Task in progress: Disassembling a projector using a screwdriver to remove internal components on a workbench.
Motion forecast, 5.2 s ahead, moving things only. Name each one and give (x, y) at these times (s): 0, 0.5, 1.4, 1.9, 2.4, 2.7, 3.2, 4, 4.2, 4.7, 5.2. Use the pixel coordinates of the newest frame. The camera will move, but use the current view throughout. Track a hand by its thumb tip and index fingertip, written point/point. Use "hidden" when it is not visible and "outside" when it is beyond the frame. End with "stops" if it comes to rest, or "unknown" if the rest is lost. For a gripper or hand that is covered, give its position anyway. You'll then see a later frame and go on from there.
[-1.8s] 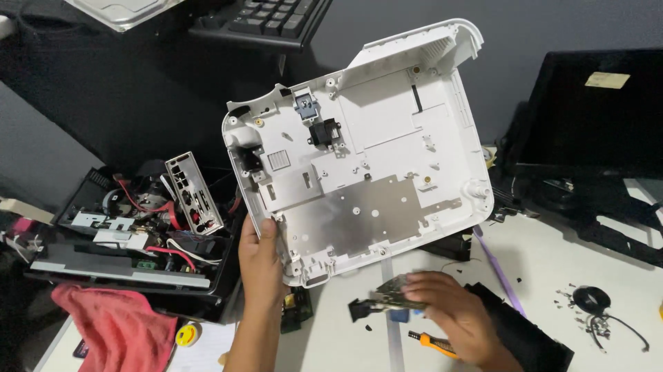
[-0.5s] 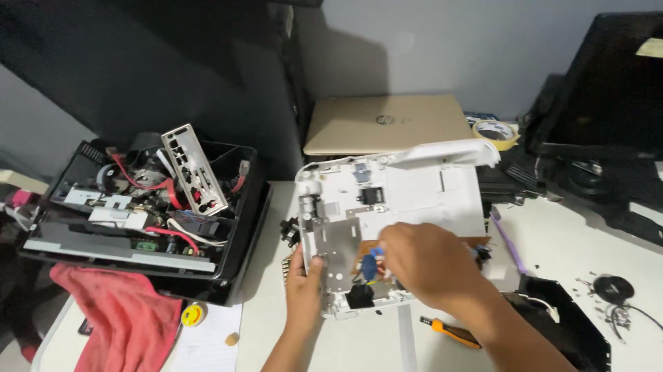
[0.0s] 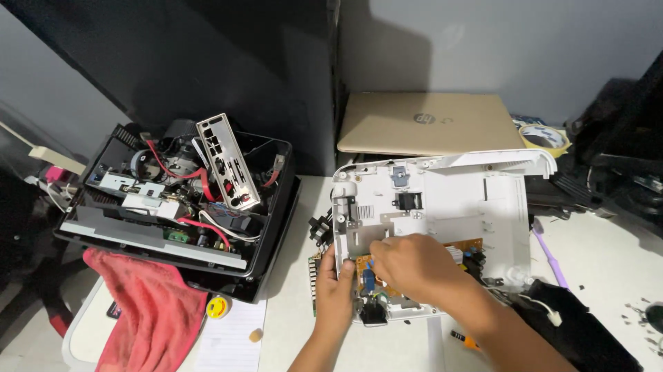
orange power supply circuit board: (456, 263) (460, 260) (458, 269) (418, 272) (419, 275) (420, 276) (421, 277) (422, 278) (422, 277) stops
left hand: (350, 261)/(345, 241) (360, 267)/(343, 241) (347, 261)/(334, 238) stops
right hand: (382, 261)/(395, 267) (384, 268)/(393, 268) (388, 263)/(379, 259) (380, 316)/(370, 308) (378, 321)/(373, 317) (379, 325)/(374, 321) (382, 339)/(377, 317) (391, 326)/(389, 324) (386, 320)/(388, 324) (421, 310)/(409, 301) (477, 280)/(482, 262)

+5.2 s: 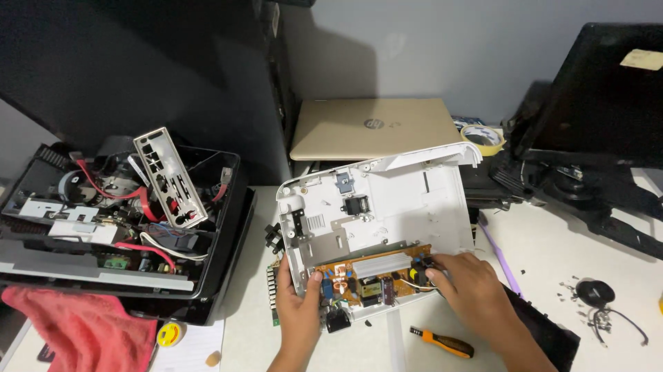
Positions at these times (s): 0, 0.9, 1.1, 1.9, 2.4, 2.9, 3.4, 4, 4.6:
left hand: (316, 274)/(290, 250) (313, 273)/(290, 250) (311, 273)/(290, 250) (312, 275)/(286, 255) (313, 277)/(301, 257) (316, 288)/(300, 253) (312, 278)/(298, 253) (312, 280)/(297, 249) (313, 273)/(296, 249)
right hand: (429, 277)/(434, 259) (418, 285)/(423, 245) (416, 284)/(426, 252) (413, 286)/(424, 265) (418, 285)/(419, 255) (420, 287)/(423, 255) (422, 287)/(424, 254) stops

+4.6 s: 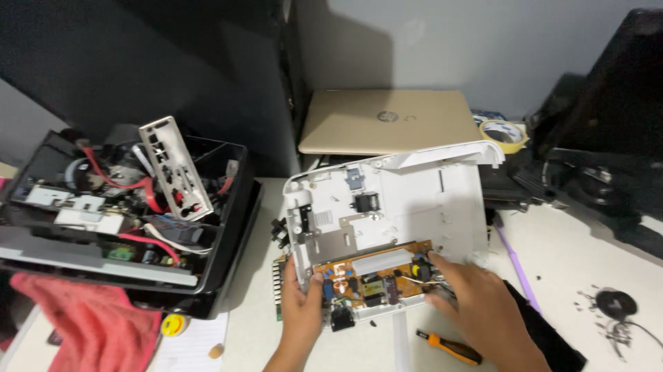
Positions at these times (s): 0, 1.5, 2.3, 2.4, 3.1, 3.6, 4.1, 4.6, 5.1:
white projector casing: (385, 227) (375, 233) (376, 235) (375, 234) (375, 235) (374, 235) (373, 231) (373, 231) (379, 235)
black plastic cover: (544, 336) (481, 231) (517, 235) (513, 236) (480, 236) (462, 242) (438, 220) (453, 225) (477, 227)
left hand: (318, 274)/(302, 248) (315, 277)/(298, 253) (316, 277)/(291, 256) (314, 276)/(291, 256) (315, 277)/(293, 255) (315, 276)/(293, 253) (314, 275)/(295, 253) (316, 276)/(301, 252) (315, 275)/(293, 254)
right hand: (433, 295)/(434, 255) (502, 253)/(528, 213) (506, 263)/(581, 225) (505, 265)/(570, 228) (485, 243)/(523, 221) (463, 242)/(497, 207) (439, 230)/(449, 188) (461, 228)/(474, 193) (463, 232)/(496, 203)

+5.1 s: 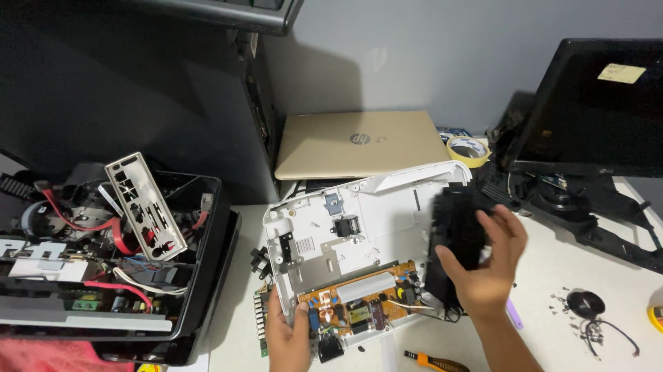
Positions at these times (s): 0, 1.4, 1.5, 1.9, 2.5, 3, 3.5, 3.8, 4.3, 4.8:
black plastic cover: (456, 243) (499, 259) (537, 268) (491, 261) (469, 245) (443, 244) (441, 240) (453, 238) (459, 234) (468, 227)
right hand: (443, 247)/(472, 217) (495, 274)/(554, 235) (544, 283)/(558, 251) (527, 259)/(487, 216) (475, 214)/(458, 218) (452, 219)/(455, 207) (438, 236)/(452, 210) (462, 230)/(458, 199) (479, 233)/(480, 201) (507, 202)/(490, 222)

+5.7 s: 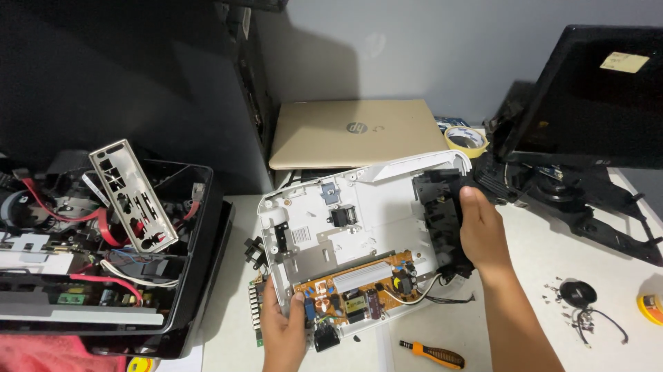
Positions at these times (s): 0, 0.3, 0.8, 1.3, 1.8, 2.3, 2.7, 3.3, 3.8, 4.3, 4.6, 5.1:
white projector casing: (358, 243) (359, 242) (357, 242) (355, 240) (355, 242) (356, 245) (359, 247) (355, 248) (357, 245) (350, 236) (349, 233) (355, 235)
black plastic cover: (443, 222) (441, 222) (442, 221) (444, 221) (439, 206) (445, 204) (443, 203) (437, 204) (450, 226) stops
right hand: (470, 190)/(457, 206) (467, 191)/(455, 201) (472, 193)/(461, 190) (472, 199)/(465, 188) (434, 217)/(462, 181) (439, 211)/(470, 178) (438, 212)/(472, 176) (433, 211)/(461, 178) (495, 256)/(510, 229) (526, 277)/(524, 270) (481, 328)/(484, 321) (430, 356)/(430, 348)

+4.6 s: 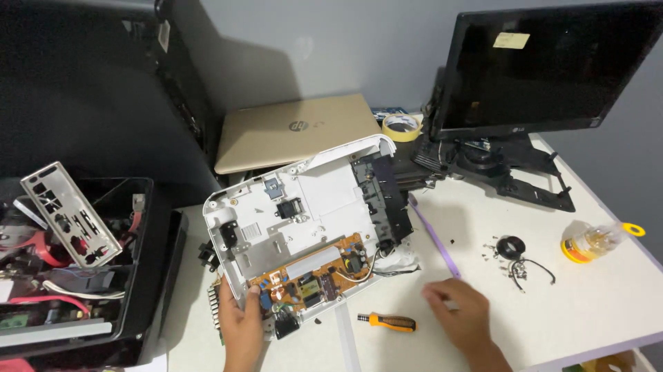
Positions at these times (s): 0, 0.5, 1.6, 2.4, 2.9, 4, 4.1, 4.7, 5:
white projector casing: (305, 227) (310, 229) (304, 232) (318, 237) stops
orange and black screwdriver: (390, 322) (386, 323) (384, 310) stops
clear and yellow screwdriver bit case: (594, 242) (594, 242) (585, 227) (577, 242) (357, 365) (343, 356) (344, 357) (336, 359) (333, 354)
left hand: (253, 287)/(239, 264) (251, 286)/(239, 265) (248, 283)/(223, 266) (242, 292)/(219, 267) (241, 300)/(225, 273) (323, 333)/(341, 332) (314, 318)/(347, 334) (344, 350)/(319, 317) (319, 321)/(335, 324)
right hand: (425, 293)/(427, 286) (383, 327)/(382, 319) (547, 245)/(566, 233) (579, 268)/(578, 253) outside/(341, 348) (331, 354)/(328, 336) (333, 357)/(331, 336) outside/(315, 340) (324, 365)/(327, 340)

